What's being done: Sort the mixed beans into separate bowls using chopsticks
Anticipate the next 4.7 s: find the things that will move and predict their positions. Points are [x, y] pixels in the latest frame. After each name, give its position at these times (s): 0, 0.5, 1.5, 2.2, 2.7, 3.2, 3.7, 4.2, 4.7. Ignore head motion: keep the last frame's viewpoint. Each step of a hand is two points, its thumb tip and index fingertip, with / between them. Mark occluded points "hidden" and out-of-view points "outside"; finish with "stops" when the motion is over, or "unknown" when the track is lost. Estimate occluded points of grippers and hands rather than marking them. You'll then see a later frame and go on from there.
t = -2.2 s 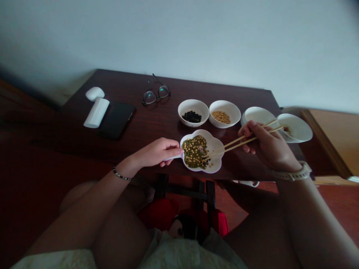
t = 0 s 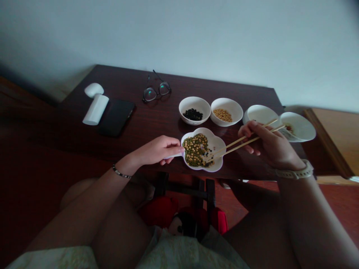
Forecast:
pair of wooden chopsticks: [248, 140] [252, 141] [236, 113] [252, 117] [243, 128] [230, 127] [229, 126] [228, 126] [237, 121]
left hand: [185, 151]/[177, 158] [185, 152]/[178, 157] [186, 152]/[179, 160] [201, 169]/[200, 177] [216, 178]/[222, 191] [224, 185]/[227, 198] [218, 178]/[225, 198] stops
right hand: [248, 121]/[248, 138] [249, 123]/[247, 140] [254, 95]/[249, 110] [272, 95]/[263, 114] [257, 105]/[245, 123] [243, 110]/[234, 124] [238, 109]/[233, 124] [237, 110]/[231, 125] [250, 102]/[247, 118]

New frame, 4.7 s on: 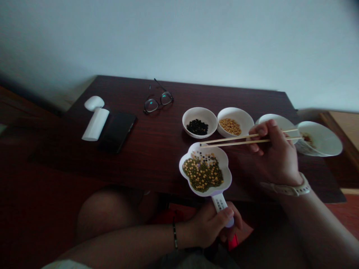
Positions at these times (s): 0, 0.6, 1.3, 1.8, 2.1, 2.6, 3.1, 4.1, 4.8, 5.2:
pair of wooden chopsticks: [251, 139] [254, 143] [248, 145] [245, 146] [246, 145] [256, 138] [256, 142] [254, 144] [253, 144] [251, 145]
right hand: [268, 119]/[264, 136] [268, 123]/[259, 142] [257, 125]/[251, 142] [252, 126]/[247, 144] [253, 126]/[249, 143] [274, 117]/[270, 136] [268, 120]/[265, 137] [260, 122]/[258, 139] [258, 123]/[255, 142] [254, 125]/[252, 143]

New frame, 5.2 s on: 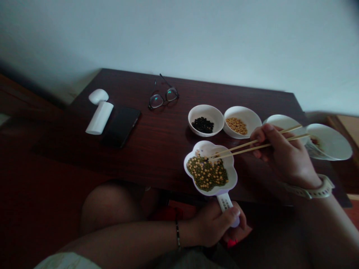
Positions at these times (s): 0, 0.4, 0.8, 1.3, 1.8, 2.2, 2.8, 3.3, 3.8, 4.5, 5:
pair of wooden chopsticks: [258, 144] [268, 130] [268, 135] [256, 145] [253, 145] [251, 144] [261, 134] [253, 142] [248, 145] [264, 129] [270, 139]
right hand: [263, 124]/[260, 143] [292, 109]/[286, 127] [285, 112]/[282, 131] [261, 124]/[258, 140] [259, 122]/[256, 140] [256, 122]/[255, 139] [277, 111]/[279, 130] [262, 119]/[264, 136] [253, 124]/[250, 140] [283, 108]/[283, 125] [283, 115]/[277, 135]

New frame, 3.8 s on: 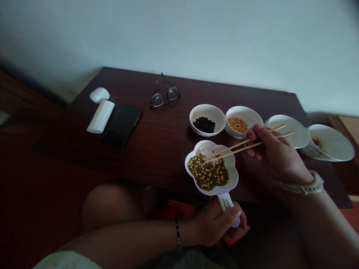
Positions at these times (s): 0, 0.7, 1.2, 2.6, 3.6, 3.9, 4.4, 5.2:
pair of wooden chopsticks: [248, 145] [265, 129] [270, 139] [262, 141] [261, 125] [262, 124] [265, 138] [256, 143]
left hand: [241, 208]/[244, 231] [239, 209]/[242, 232] [239, 208]/[242, 231] [240, 207]/[243, 232] [240, 210]/[245, 241] [239, 210]/[243, 240] [237, 206]/[238, 234] [238, 206]/[239, 233]
right hand: [253, 124]/[250, 140] [283, 108]/[284, 125] [284, 115]/[277, 135] [267, 120]/[265, 138] [285, 106]/[274, 122] [285, 105]/[274, 122] [279, 114]/[276, 134] [265, 121]/[259, 139]

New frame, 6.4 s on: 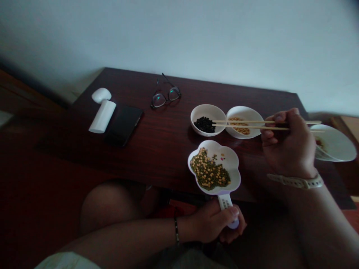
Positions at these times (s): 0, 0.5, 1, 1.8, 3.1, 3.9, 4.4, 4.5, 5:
flower-shaped white scoop of mixed beans: [214, 169] [214, 169] [214, 169] [214, 169] [204, 171] [222, 175] [225, 176] [218, 173] [227, 177]
pair of wooden chopsticks: [267, 126] [255, 141] [263, 142] [271, 131] [297, 134] [318, 134] [316, 133] [312, 132] [318, 132]
left hand: [241, 207]/[240, 236] [238, 209]/[238, 236] [239, 208]/[237, 236] [239, 210]/[238, 235] [196, 195]/[196, 203] [215, 201]/[205, 210] [214, 198]/[204, 209] [214, 196]/[205, 207] [215, 194]/[207, 204]
right hand: [290, 105]/[283, 123] [262, 119]/[256, 137] [269, 120]/[266, 138] [291, 108]/[292, 126] [337, 114]/[321, 133] outside/[353, 133] outside/[350, 132] [356, 115]/[349, 132] outside/[352, 132]

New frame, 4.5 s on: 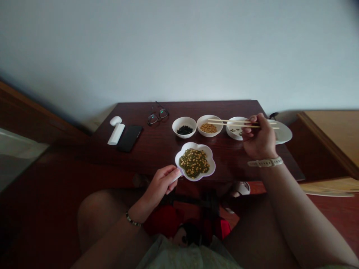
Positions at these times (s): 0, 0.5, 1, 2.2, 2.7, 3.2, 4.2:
flower-shaped white scoop of mixed beans: [195, 162] [201, 164] [199, 162] [204, 157] stops
pair of wooden chopsticks: [243, 124] [246, 123] [261, 118] [358, 129] [342, 125] [327, 121] [246, 115]
white bowl of black beans: [184, 127] [184, 127] [184, 127] [184, 127] [184, 127] [186, 125] [179, 118]
left hand: [183, 170]/[181, 181] [184, 169]/[182, 179] [184, 166]/[182, 176] [190, 157]/[183, 163] [179, 140]/[172, 132] [195, 136]/[187, 115] [185, 127]/[178, 106]
right hand: [260, 110]/[258, 120] [261, 109]/[260, 120] [283, 104]/[278, 117] outside/[358, 134] unknown

